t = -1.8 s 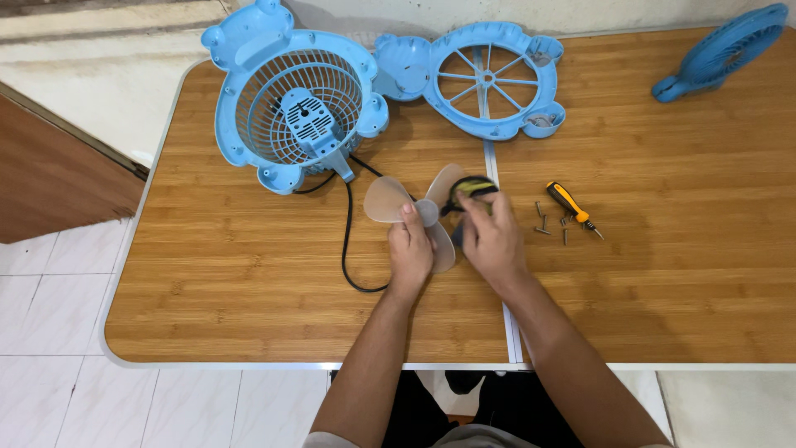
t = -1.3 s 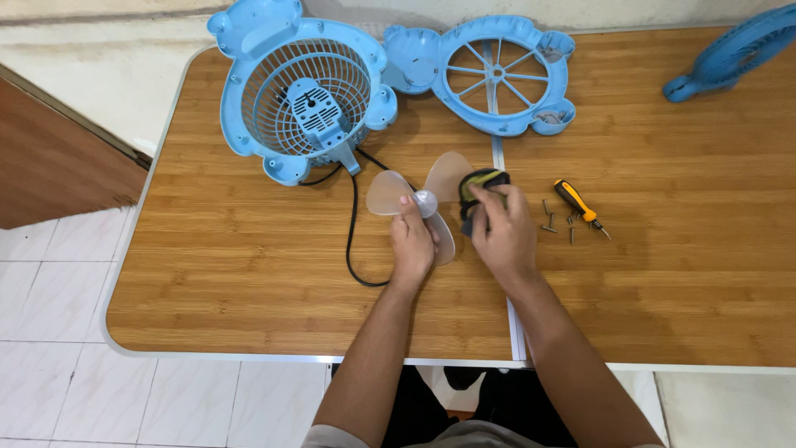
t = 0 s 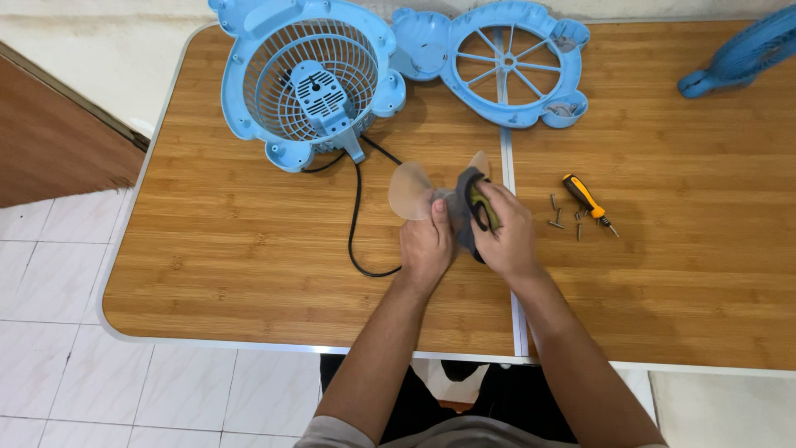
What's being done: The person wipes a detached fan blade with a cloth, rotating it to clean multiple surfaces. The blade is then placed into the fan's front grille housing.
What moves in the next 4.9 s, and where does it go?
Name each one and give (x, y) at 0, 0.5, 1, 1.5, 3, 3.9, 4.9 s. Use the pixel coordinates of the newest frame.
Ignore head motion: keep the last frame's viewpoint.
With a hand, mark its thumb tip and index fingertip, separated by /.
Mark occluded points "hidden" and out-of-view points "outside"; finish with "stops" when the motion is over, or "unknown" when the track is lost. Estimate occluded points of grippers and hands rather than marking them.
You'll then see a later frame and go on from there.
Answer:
translucent three-blade fan propeller: (442, 203) (444, 200) (446, 204) (455, 208) (445, 205) (458, 211) (466, 195)
olive green and dark grey cloth: (474, 207) (494, 211) (474, 230) (493, 187) (480, 198) (547, 178) (499, 193)
left hand: (441, 200)/(436, 188) (441, 200)/(434, 189) (439, 201)/(435, 189) (448, 202)/(448, 194) (426, 194)/(448, 204) (449, 200)/(452, 216) (474, 213)/(450, 203)
right hand: (477, 212)/(479, 180) (501, 213)/(493, 191) (477, 221)/(473, 203) (490, 201)/(492, 175) (478, 208)/(475, 190) (539, 176)/(555, 153) (498, 211)/(506, 185)

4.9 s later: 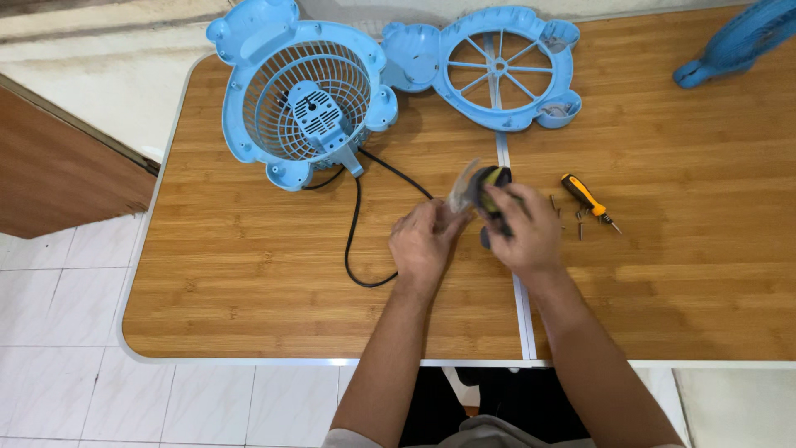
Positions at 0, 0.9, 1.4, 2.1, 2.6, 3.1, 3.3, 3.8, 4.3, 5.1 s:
translucent three-blade fan propeller: (459, 199) (471, 200) (469, 198) (451, 184) (456, 183) (452, 178) (446, 175) (450, 180) (450, 181) (436, 174)
olive green and dark grey cloth: (491, 195) (488, 207) (483, 205) (450, 217) (447, 222) (449, 220) (468, 212) (463, 213) (467, 209) (478, 207)
left hand: (469, 216)/(443, 208) (454, 213)/(451, 203) (453, 212)/(448, 204) (440, 207)/(436, 194) (442, 216)/(433, 190) (439, 207)/(433, 188) (428, 203)/(424, 186) (434, 206)/(431, 187) (437, 207)/(434, 186) (420, 200)/(420, 182)
right hand: (492, 212)/(498, 187) (482, 212)/(479, 193) (480, 206)/(480, 188) (464, 231)/(456, 208) (459, 225)/(449, 204) (467, 222)/(452, 201) (480, 215)/(470, 193) (476, 221)/(465, 191) (479, 218)/(472, 197) (484, 217)/(475, 188)

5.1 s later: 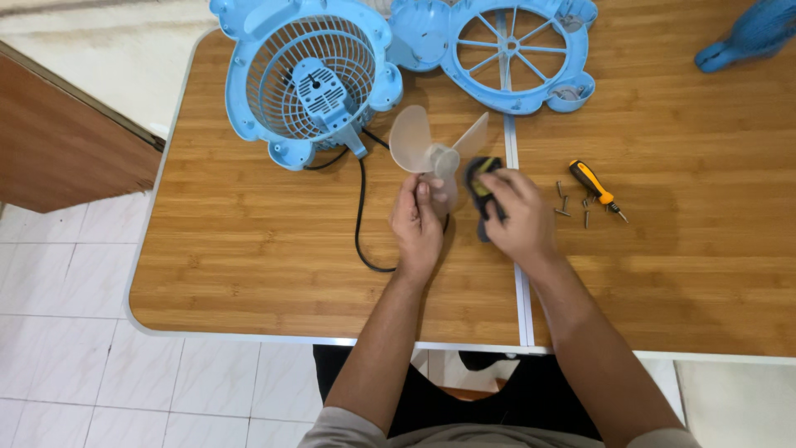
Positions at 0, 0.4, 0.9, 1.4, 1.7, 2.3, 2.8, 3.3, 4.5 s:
translucent three-blade fan propeller: (443, 161) (462, 168) (428, 180) (443, 170) (461, 131) (448, 121) (386, 144) (382, 161) (388, 163)
olive green and dark grey cloth: (483, 189) (510, 185) (396, 202) stops
blue fan grille housing with motor and cord: (312, 81) (312, 81) (312, 81) (312, 81) (312, 81) (338, 114) (362, 164) (358, 170) (378, 165)
left hand: (426, 187)/(426, 169) (443, 193)/(441, 175) (409, 207)/(412, 191) (389, 215)/(390, 196) (356, 156)/(317, 111) (346, 192)/(353, 177) (371, 251)/(372, 243) (372, 230)/(357, 211) (371, 162)/(368, 169)
right hand: (491, 205)/(482, 175) (494, 187)/(520, 147) (459, 194)/(490, 140) (458, 182)/(464, 144) (474, 137)/(477, 108) (461, 126)/(473, 92) (390, 142)/(405, 106) (384, 155)/(396, 127) (385, 159)/(395, 138)

